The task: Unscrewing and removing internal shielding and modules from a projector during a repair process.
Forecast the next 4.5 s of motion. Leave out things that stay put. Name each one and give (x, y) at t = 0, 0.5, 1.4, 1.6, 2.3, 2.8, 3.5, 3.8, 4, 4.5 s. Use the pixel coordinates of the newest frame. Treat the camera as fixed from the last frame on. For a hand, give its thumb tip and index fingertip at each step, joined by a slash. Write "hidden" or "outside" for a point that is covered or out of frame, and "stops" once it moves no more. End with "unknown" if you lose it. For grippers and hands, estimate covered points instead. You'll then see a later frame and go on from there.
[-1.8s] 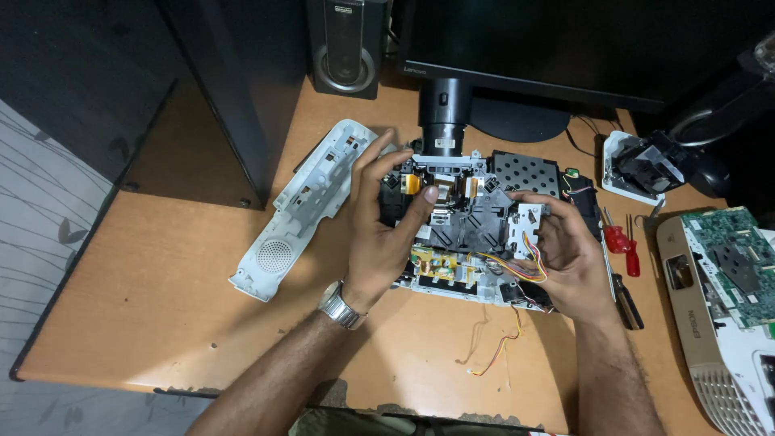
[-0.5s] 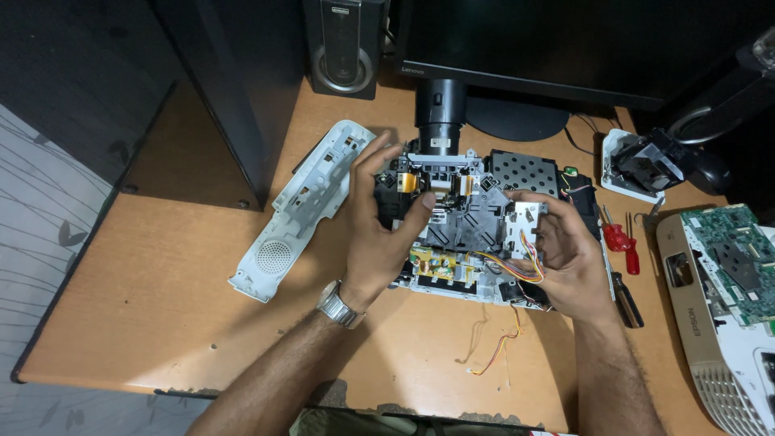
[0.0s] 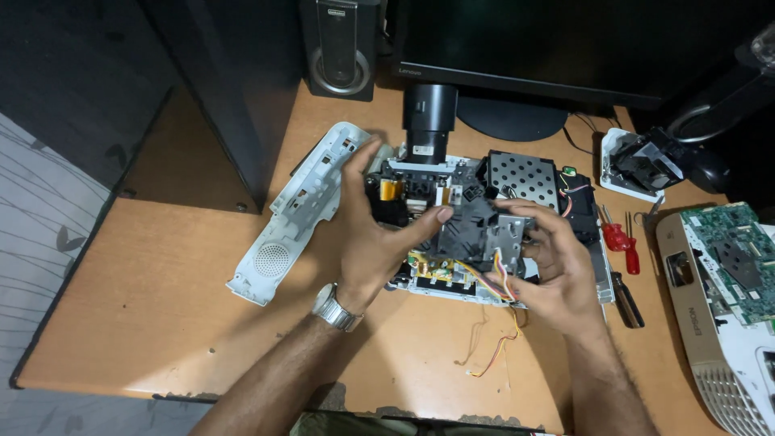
black projector optical engine with lens: (446, 208) (439, 207) (438, 205) (437, 205) (443, 207) (443, 206) (466, 199) (459, 205) stops
left hand: (448, 215)/(375, 138) (422, 194)/(365, 133) (413, 196)/(367, 135) (413, 196)/(366, 135) (411, 193)/(377, 131) (410, 194)/(378, 134) (401, 192)/(383, 144) (421, 190)/(381, 147) (436, 196)/(385, 155) (439, 214)/(389, 166)
right hand: (484, 276)/(514, 208) (473, 277)/(504, 211) (474, 277)/(503, 213) (474, 278)/(502, 213) (475, 275)/(511, 216) (476, 274)/(511, 214) (514, 250)/(536, 180) (507, 254)/(528, 184) (508, 254)/(524, 184) (513, 260)/(521, 188)

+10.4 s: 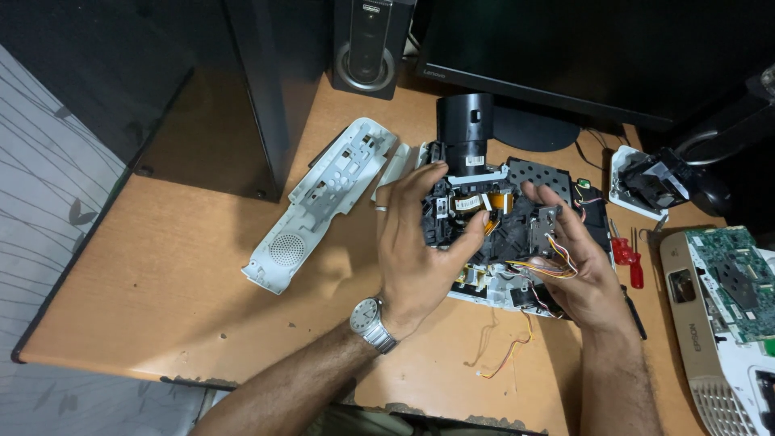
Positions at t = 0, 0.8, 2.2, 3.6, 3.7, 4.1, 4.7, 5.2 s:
black projector optical engine with lens: (489, 208) (507, 196) (515, 198) (506, 200) (491, 190) (485, 197) stops
left hand: (479, 218)/(444, 170) (503, 207)/(482, 156) (516, 207)/(502, 161) (495, 201)/(468, 146) (498, 201)/(456, 137) (485, 183)/(446, 135) (458, 169)/(444, 134) (458, 168)/(445, 132)
right hand: (529, 266)/(541, 190) (529, 261)/(545, 188) (532, 261)/(544, 191) (524, 259)/(566, 185) (523, 260)/(575, 191) (508, 269)/(580, 216) (500, 272)/(576, 221) (502, 271)/(577, 221)

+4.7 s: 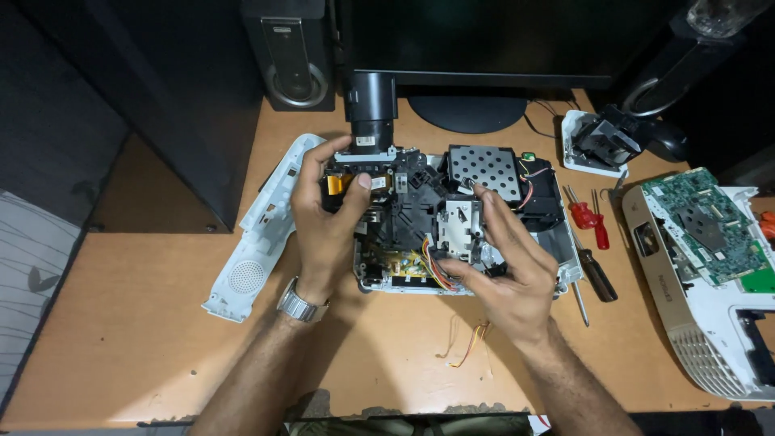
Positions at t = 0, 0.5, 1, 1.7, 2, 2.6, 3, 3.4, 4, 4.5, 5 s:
black projector optical engine with lens: (400, 196) (399, 197) (399, 196) (399, 198) (400, 197) (400, 197) (399, 198) (398, 199) (401, 192) (409, 189) (423, 184)
left hand: (366, 174)/(349, 142) (360, 174)/(349, 140) (354, 175)/(348, 140) (363, 177)/(350, 144) (392, 189)/(350, 144) (358, 179)/(350, 143) (358, 178)/(349, 142) (354, 180)/(347, 142) (344, 177)/(342, 137) (343, 176)/(355, 140) (374, 198)/(366, 138)
right hand: (438, 264)/(491, 202) (439, 264)/(490, 203) (440, 264)/(490, 203) (438, 265)/(489, 205) (440, 266)/(489, 207) (439, 267)/(490, 206) (438, 267)/(490, 206) (437, 268)/(487, 205) (458, 244)/(494, 177) (474, 231)/(503, 171) (492, 219)/(526, 167)

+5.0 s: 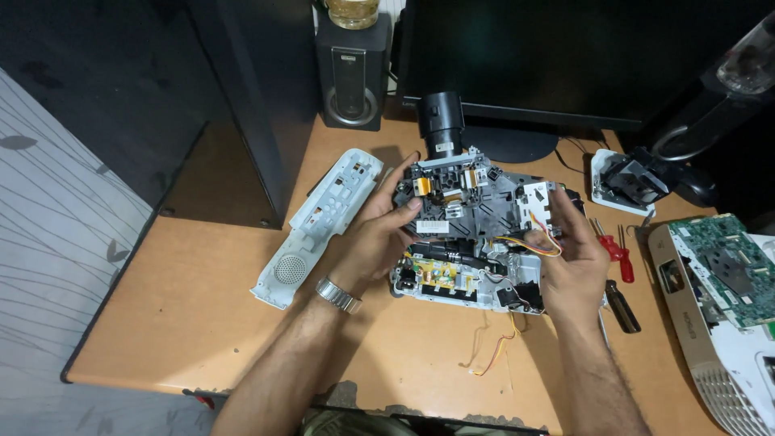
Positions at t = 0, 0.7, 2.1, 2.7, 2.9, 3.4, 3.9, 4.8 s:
black projector optical engine with lens: (465, 196) (374, 135) (436, 171) (508, 179) (539, 196) outside outside outside
left hand: (423, 202)/(417, 152) (354, 166)/(311, 124) (400, 182)/(374, 134) (452, 191)/(429, 139) (482, 204)/(464, 147) (514, 242)/(503, 178) (473, 248)/(479, 200) (456, 239)/(471, 209)
right hand: (525, 235)/(560, 190) (542, 238)/(553, 191) (544, 229)/(538, 192) (636, 214)/(559, 200) (606, 223)/(575, 222) outside outside outside

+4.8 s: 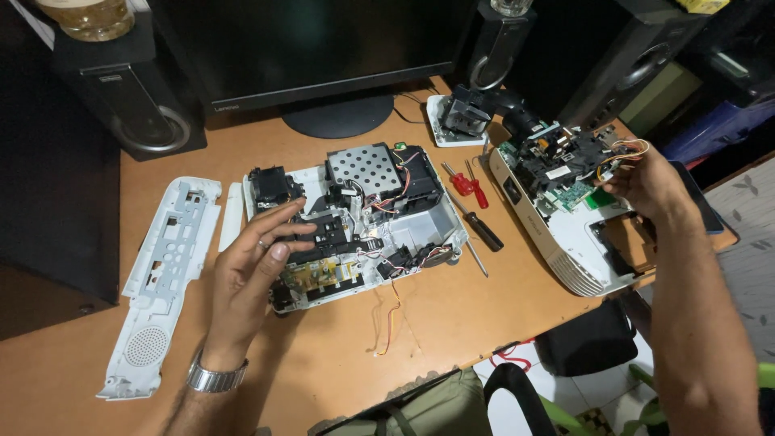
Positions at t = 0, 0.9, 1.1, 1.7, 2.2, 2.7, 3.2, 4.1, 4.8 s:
black projector optical engine with lens: (561, 153) (544, 167) stops
long yellow-handled screwdriver: (475, 256) (475, 256) (475, 256) (475, 256) (475, 256) (475, 256) (455, 172) (362, 151) (335, 167)
left hand: (285, 245)/(296, 206) (247, 226)/(258, 211) (257, 214)/(254, 206) (270, 227)/(251, 207) (267, 225)/(252, 206) (266, 225)/(253, 209) (241, 222)/(248, 205) (228, 221)/(238, 200) (323, 217)/(337, 204)
right hand: (629, 145)/(612, 150) (610, 156)/(600, 158) (475, 195)/(474, 195) (502, 195)/(502, 188) (553, 175)/(550, 174) (457, 211)/(456, 207) (474, 183)/(465, 187) (388, 132)/(375, 142) (338, 168)/(376, 96)

